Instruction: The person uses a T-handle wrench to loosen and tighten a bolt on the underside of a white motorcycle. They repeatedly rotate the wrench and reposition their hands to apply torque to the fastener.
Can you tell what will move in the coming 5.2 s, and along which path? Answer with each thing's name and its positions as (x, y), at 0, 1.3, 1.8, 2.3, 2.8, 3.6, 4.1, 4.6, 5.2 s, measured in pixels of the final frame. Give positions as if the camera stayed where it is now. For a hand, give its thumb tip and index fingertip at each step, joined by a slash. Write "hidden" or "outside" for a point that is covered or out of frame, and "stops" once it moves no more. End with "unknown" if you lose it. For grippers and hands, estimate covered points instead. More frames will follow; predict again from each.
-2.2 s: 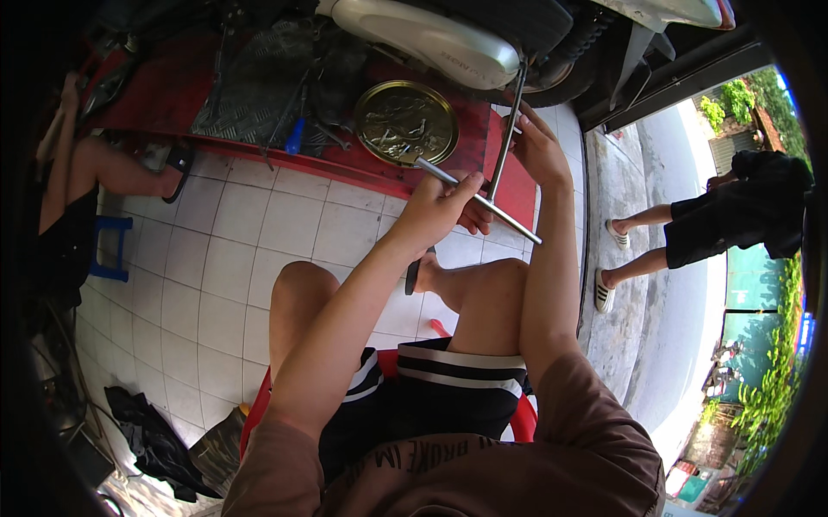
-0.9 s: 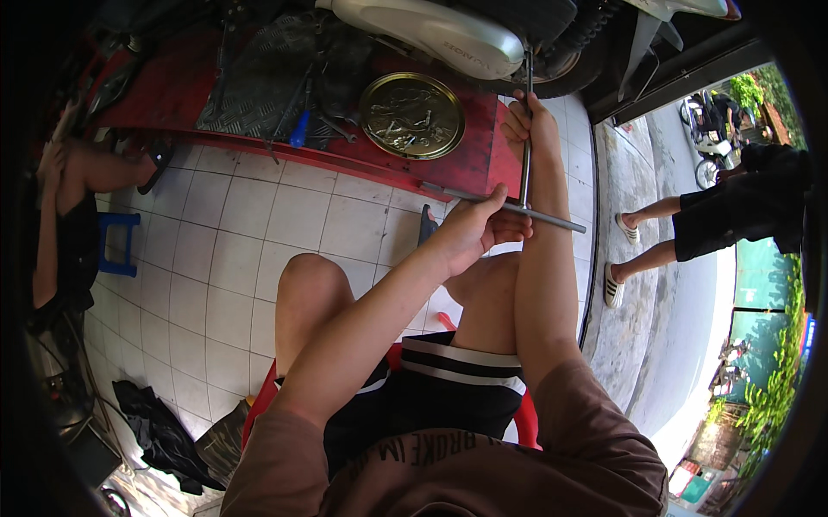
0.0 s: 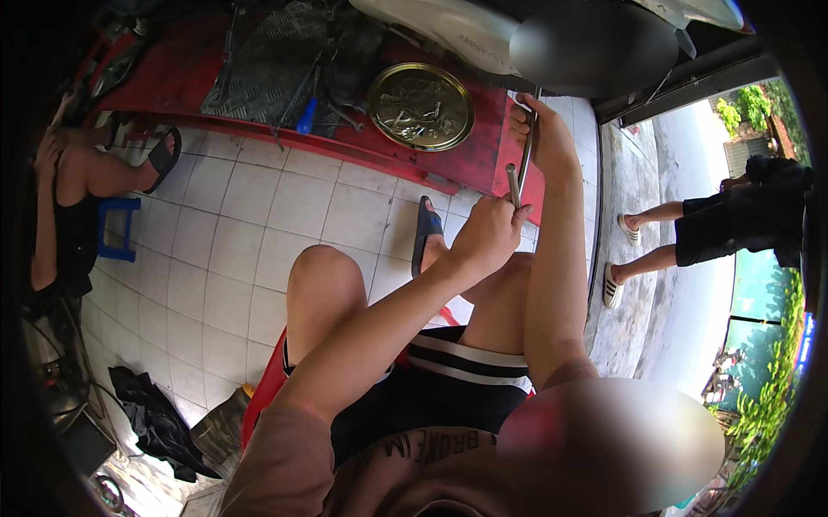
metal T-handle wrench: (524, 168) (529, 143) (533, 156) (534, 162) (530, 157) (525, 146) (522, 140) (521, 133) (515, 139)
left hand: (533, 207)/(518, 213) (478, 204)/(463, 158) (492, 215)/(488, 206) (495, 218)/(491, 211) (492, 213)/(486, 209) (523, 251)/(505, 196) (521, 246)/(526, 191) (499, 217)/(521, 179) (481, 195)/(468, 199)
right hand: (529, 97)/(522, 104) (520, 152)/(513, 159) (528, 171)/(522, 183) (532, 173)/(528, 188) (527, 167)/(520, 178) (532, 147)/(515, 154) (535, 129)/(512, 130) (530, 118)/(511, 120) (527, 130)/(506, 131)

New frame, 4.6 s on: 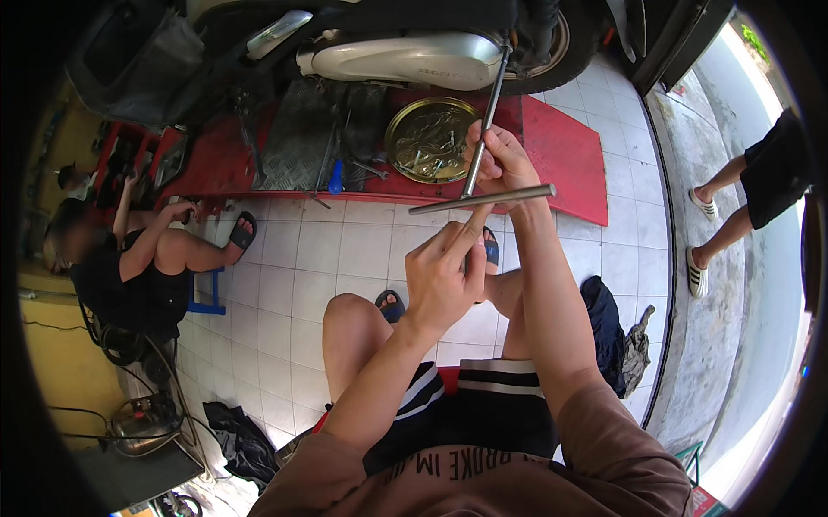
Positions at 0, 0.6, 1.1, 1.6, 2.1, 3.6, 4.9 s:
metal T-handle wrench: (480, 149) (486, 154) (472, 149) (472, 148) (481, 157) (492, 176) (505, 175)
left hand: (481, 239)/(487, 197) (470, 220)/(465, 226) (475, 239)/(425, 195) (496, 260)/(444, 210) (499, 265)/(465, 210) (513, 274)/(484, 228) (494, 251)/(483, 224)
right hand: (490, 129)/(475, 138) (488, 143)/(472, 150) (472, 165)/(456, 176) (477, 146)/(462, 160) (489, 131)/(475, 151) (503, 127)/(487, 133) (512, 128)/(507, 152)

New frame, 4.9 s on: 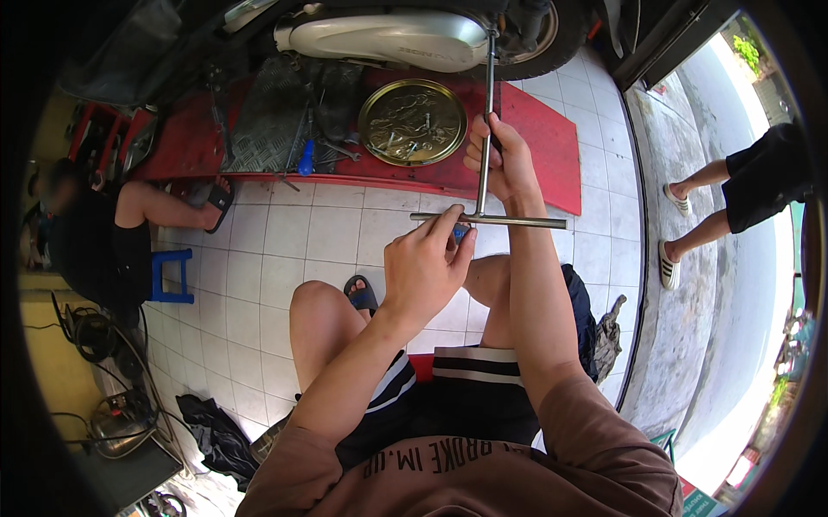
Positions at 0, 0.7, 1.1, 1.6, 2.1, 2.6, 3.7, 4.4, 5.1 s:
metal T-handle wrench: (485, 158) (482, 150) (478, 144) (466, 139) (471, 145) (503, 141) (466, 188) (485, 140) (486, 137)
left hand: (473, 235)/(462, 207) (483, 223)/(485, 214) (497, 256)/(467, 201) (494, 253)/(460, 189) (486, 205)/(493, 231) (495, 197)/(511, 230) (443, 229)/(467, 259) (486, 179)/(498, 213) (486, 173)/(498, 214)
right hand: (494, 111)/(488, 135) (491, 144)/(474, 158) (489, 118)/(473, 134) (481, 110)/(468, 122) (477, 104)/(467, 119) (506, 30)/(503, 41) (436, 115)/(432, 122) (477, 84)/(469, 88) (473, 81)/(462, 82)

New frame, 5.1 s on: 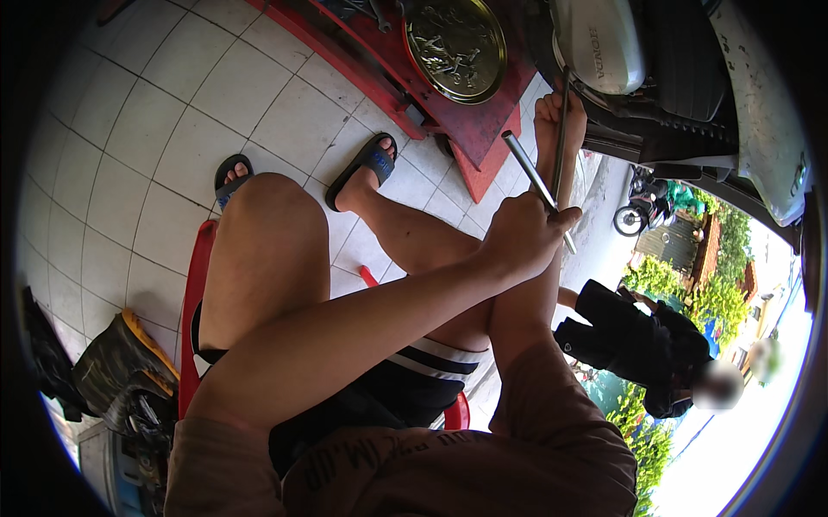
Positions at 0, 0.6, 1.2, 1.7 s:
metal T-handle wrench: (560, 155) (532, 166) (529, 157) (519, 158)
left hand: (575, 210)/(546, 240) (537, 203)/(541, 234) (523, 208)/(494, 237) (513, 224)/(461, 202)
right hand: (567, 89)/(558, 78) (542, 128)/(517, 142) (530, 153)/(495, 181) (523, 141)/(501, 160)

